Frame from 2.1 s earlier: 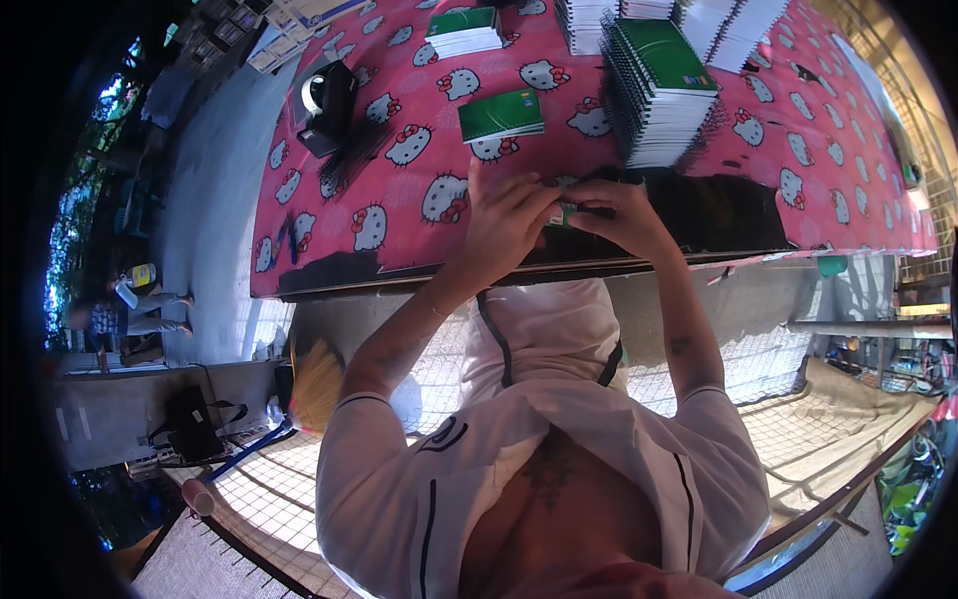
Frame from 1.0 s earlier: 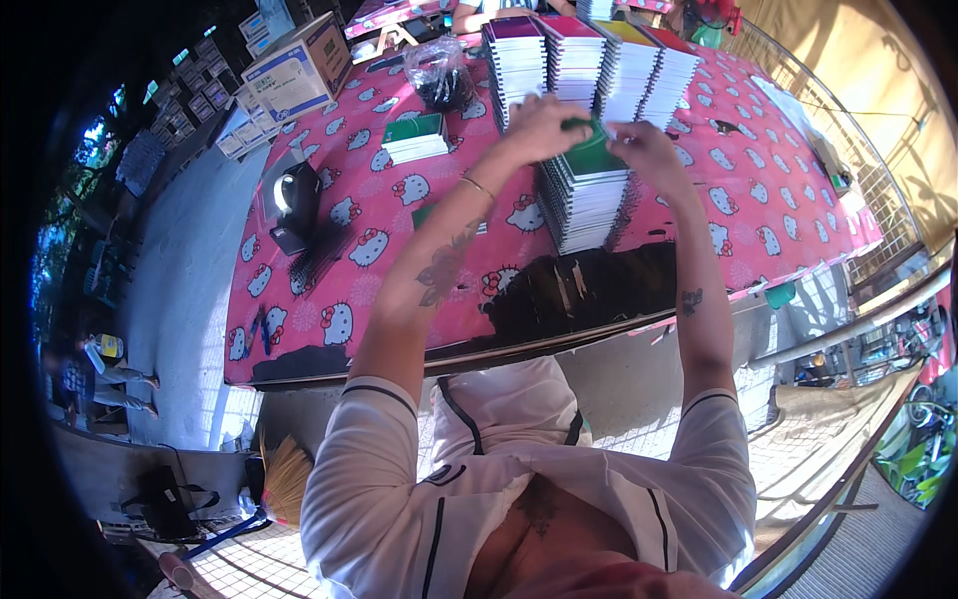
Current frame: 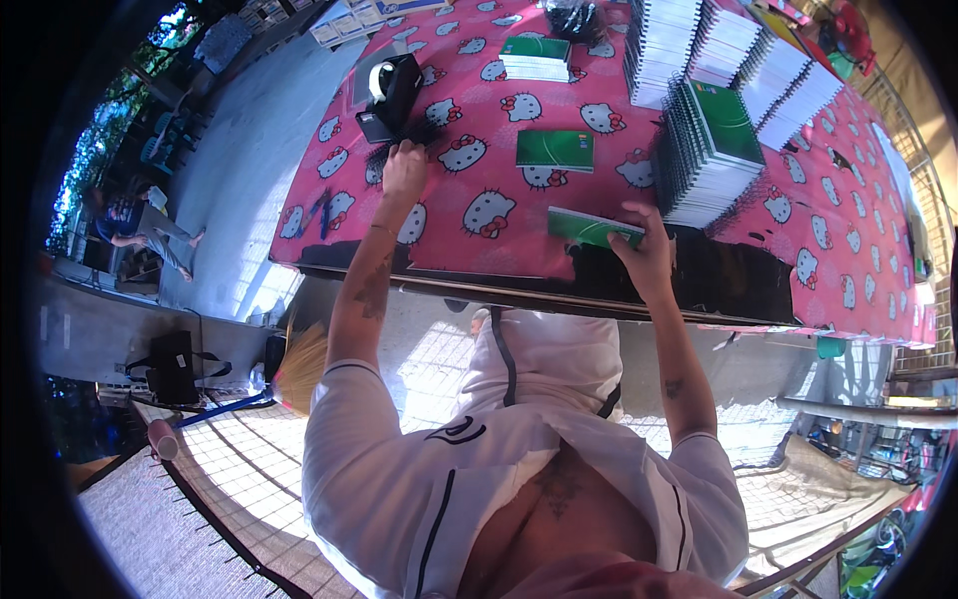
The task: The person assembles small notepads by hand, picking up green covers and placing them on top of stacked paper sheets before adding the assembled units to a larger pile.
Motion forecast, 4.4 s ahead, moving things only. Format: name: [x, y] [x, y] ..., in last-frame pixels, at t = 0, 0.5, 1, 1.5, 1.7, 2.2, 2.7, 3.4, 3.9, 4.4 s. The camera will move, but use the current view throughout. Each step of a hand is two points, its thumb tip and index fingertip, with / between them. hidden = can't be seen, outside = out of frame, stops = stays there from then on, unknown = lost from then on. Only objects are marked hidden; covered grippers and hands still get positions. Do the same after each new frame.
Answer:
small green notepad: [594, 229] [587, 222] [586, 220] [585, 219] [585, 221] [581, 238] [564, 256] [568, 256] [570, 244] [587, 239]
left hand: [436, 153]/[431, 147] [443, 148]/[438, 141] [532, 202]/[534, 192] [529, 192]/[525, 197] [543, 193]/[541, 183] [567, 243]/[557, 203] [598, 259]/[581, 191] [614, 273]/[608, 208] [599, 272]/[594, 219] [586, 233]/[584, 215]
right hand: [611, 234]/[622, 207] [599, 233]/[596, 215] [604, 231]/[601, 213] [602, 233]/[600, 217] [602, 234]/[599, 218] [602, 243]/[599, 226] [622, 242]/[622, 223] [628, 240]/[627, 219] [605, 250]/[602, 231] [596, 245]/[591, 227]

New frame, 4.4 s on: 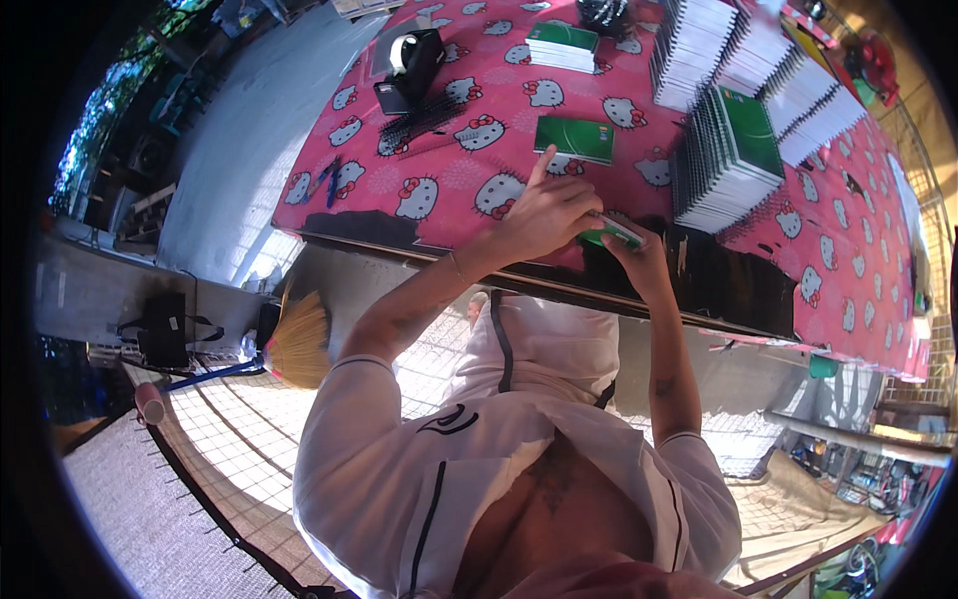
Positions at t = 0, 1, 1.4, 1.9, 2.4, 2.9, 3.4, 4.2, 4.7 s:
small green notepad: [603, 229] [597, 232] [599, 228] [582, 227] [603, 239] [613, 241] [748, 127] stops
small green notepad: [575, 138] [575, 138] [575, 138] [575, 138] [575, 138] [575, 138] [575, 138] [618, 228] [615, 221]
left hand: [597, 224]/[597, 206] [592, 228]/[600, 211] [607, 259]/[598, 190] [612, 270]/[612, 204] [608, 233]/[613, 222] [600, 223]/[614, 212] [708, 118]/[730, 120] [536, 171]/[540, 153] [556, 191]/[561, 178]
right hand: [605, 237]/[602, 219] [596, 239]/[596, 222] [597, 238]/[597, 216] [593, 240]/[594, 217] [630, 247]/[630, 228] [647, 231]/[657, 219] [757, 173]/[772, 152] [631, 239]/[644, 224] [628, 231]/[628, 212]

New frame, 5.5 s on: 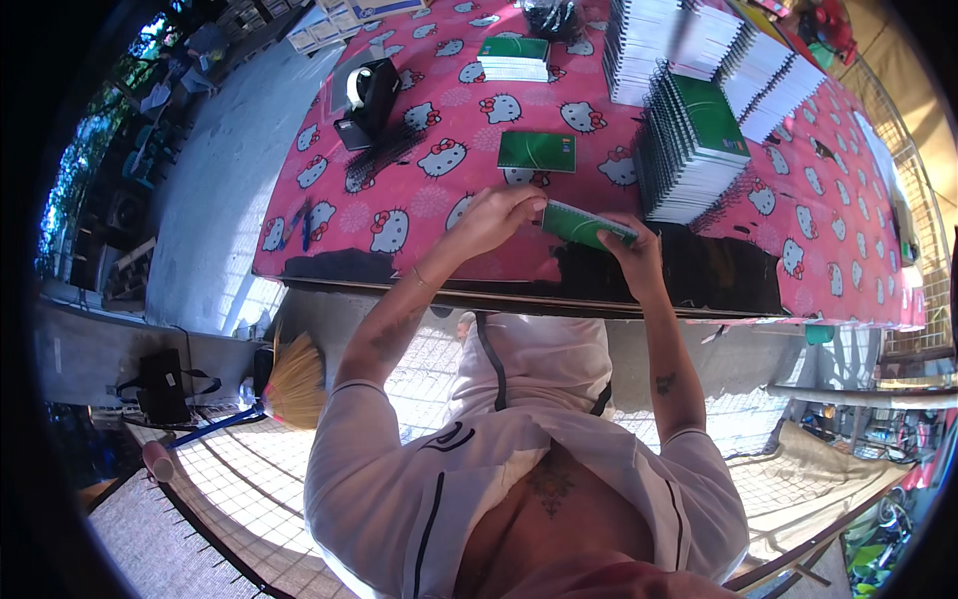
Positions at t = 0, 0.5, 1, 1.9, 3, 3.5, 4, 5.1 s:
small green notepad: [587, 228] [595, 220] [597, 229] [584, 231] [560, 233] [584, 244] [587, 248] [710, 116]
left hand: [542, 208]/[544, 195] [575, 257]/[567, 201] [589, 249]/[575, 186] [588, 256]/[571, 192] [599, 288]/[586, 220] [587, 240]/[592, 228] [579, 246]/[591, 228] [572, 94]/[567, 86]
right hand: [601, 232]/[598, 218] [607, 228]/[609, 213] [598, 231]/[599, 214] [589, 238]/[586, 217] [572, 243]/[573, 220] [612, 238]/[605, 227] [610, 237]/[617, 234] [783, 152]/[797, 128]

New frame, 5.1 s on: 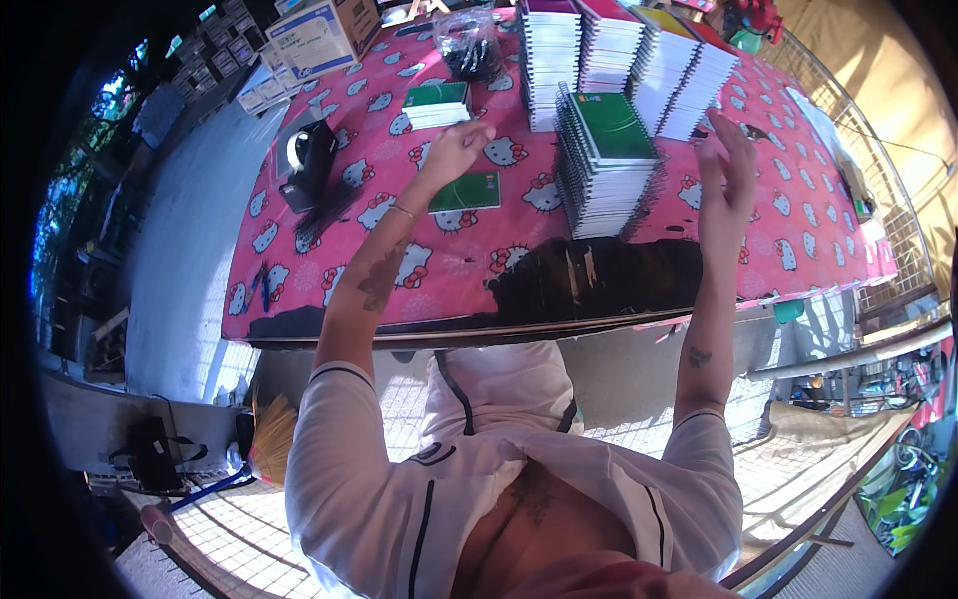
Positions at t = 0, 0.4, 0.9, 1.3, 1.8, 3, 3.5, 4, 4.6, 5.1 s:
small green notepad: [465, 192] [495, 306] [509, 256] [502, 261] [500, 259] [505, 270] [510, 273] [504, 273] [507, 279] [495, 281]
left hand: [494, 132]/[491, 125] [485, 337]/[493, 284] [347, 210]/[341, 203] [350, 213]/[350, 197] [444, 255]/[444, 242] [479, 253]/[473, 225] [473, 270]/[470, 252] [502, 288]/[470, 230] [486, 273]/[481, 263] [511, 295]/[482, 237]
right hand: [691, 146]/[705, 119] [515, 329]/[502, 307] [526, 260]/[532, 234] [512, 266]/[518, 249] [513, 265]/[510, 248] [516, 267]/[517, 252] [519, 272]/[517, 256] [510, 269]/[508, 253] [510, 285]/[503, 267] [499, 284]/[494, 266]

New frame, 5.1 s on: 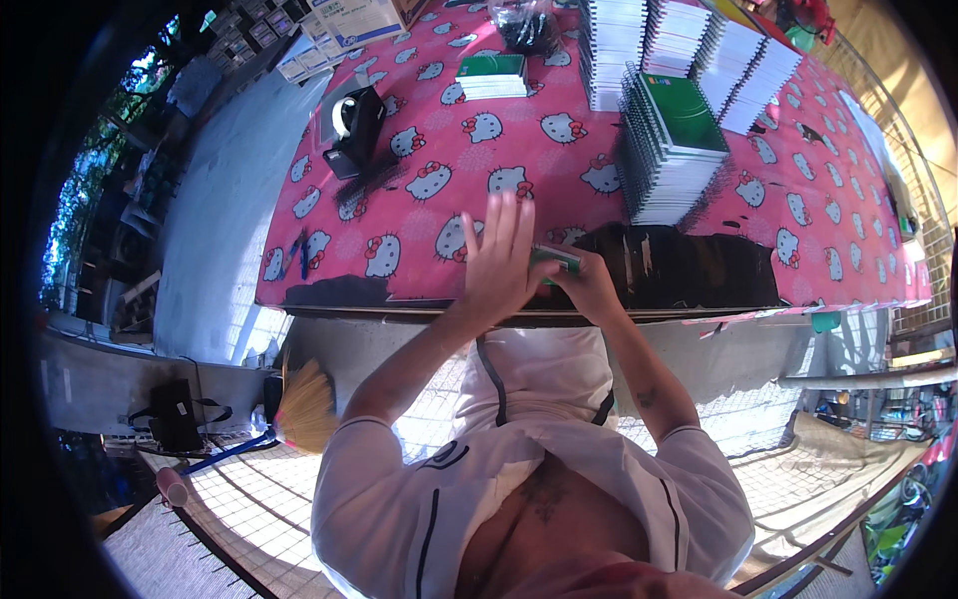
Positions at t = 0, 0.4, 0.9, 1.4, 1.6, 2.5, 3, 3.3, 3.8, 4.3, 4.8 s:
small green notepad: [543, 262] [542, 242] [563, 249] [564, 257] [569, 252] [676, 107] stops
stack of unbound green notepads: [493, 75] [493, 75] [493, 75] [493, 75] [493, 75] [493, 75] [493, 75] [474, 79] [495, 162] [500, 174] [506, 161]
left hand: [560, 278]/[533, 215] [572, 287]/[550, 225] [568, 252]/[565, 229] [566, 256]/[565, 239] [562, 261]/[565, 242] [602, 90]/[605, 64] [460, 69]/[460, 80] [474, 81]/[462, 86] [473, 150]/[473, 147] [490, 163]/[497, 158] [488, 144]/[469, 132]
right hand: [547, 265]/[542, 246] [554, 252]/[548, 232] [553, 264]/[552, 242] [586, 253]/[586, 245] [589, 245]/[593, 237] [715, 181]/[737, 157] [505, 118]/[541, 99] [494, 109]/[512, 85] [516, 220]/[521, 195] [522, 233]/[523, 198] [535, 191]/[563, 161]

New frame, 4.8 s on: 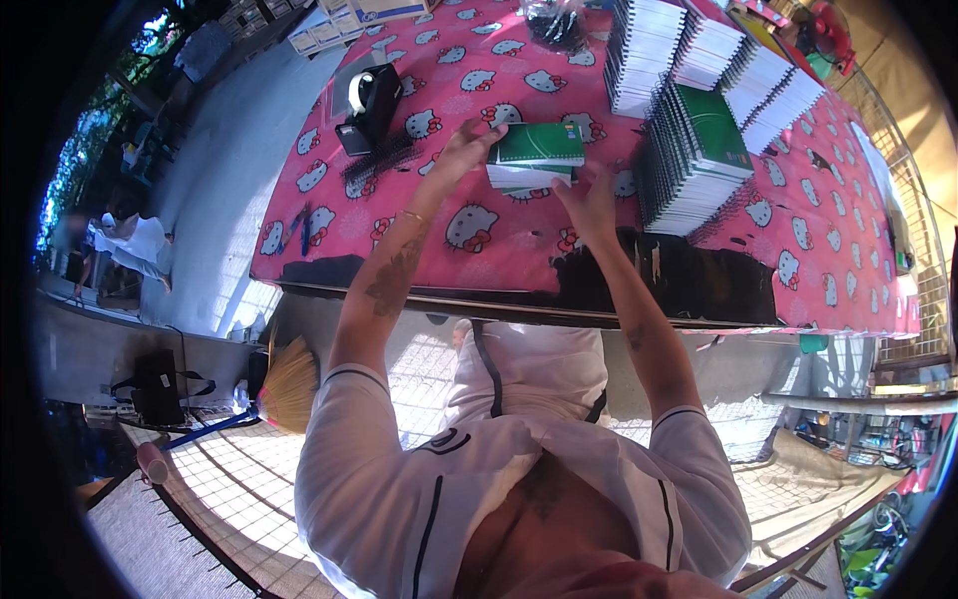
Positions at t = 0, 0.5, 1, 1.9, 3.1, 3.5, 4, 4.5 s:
stack of unbound green notepads: [536, 154] [536, 146] [537, 143] [493, 136] [518, 154] stops
small green notepad: hidden hidden hidden hidden [526, 311] [545, 230] [520, 141] [559, 239]
left hand: [516, 135]/[496, 120] [520, 132]/[507, 141] [520, 128]/[502, 146] [456, 131]/[463, 129] [458, 226]/[466, 218] [525, 235]/[534, 219] [512, 171]/[520, 148] [527, 232]/[535, 203]
right hand: [556, 188]/[587, 163] [559, 169]/[580, 142] [561, 162]/[572, 147] [532, 151]/[530, 128] [556, 325]/[533, 272] [548, 275]/[547, 230] [578, 250]/[581, 222] [571, 243]/[584, 205]

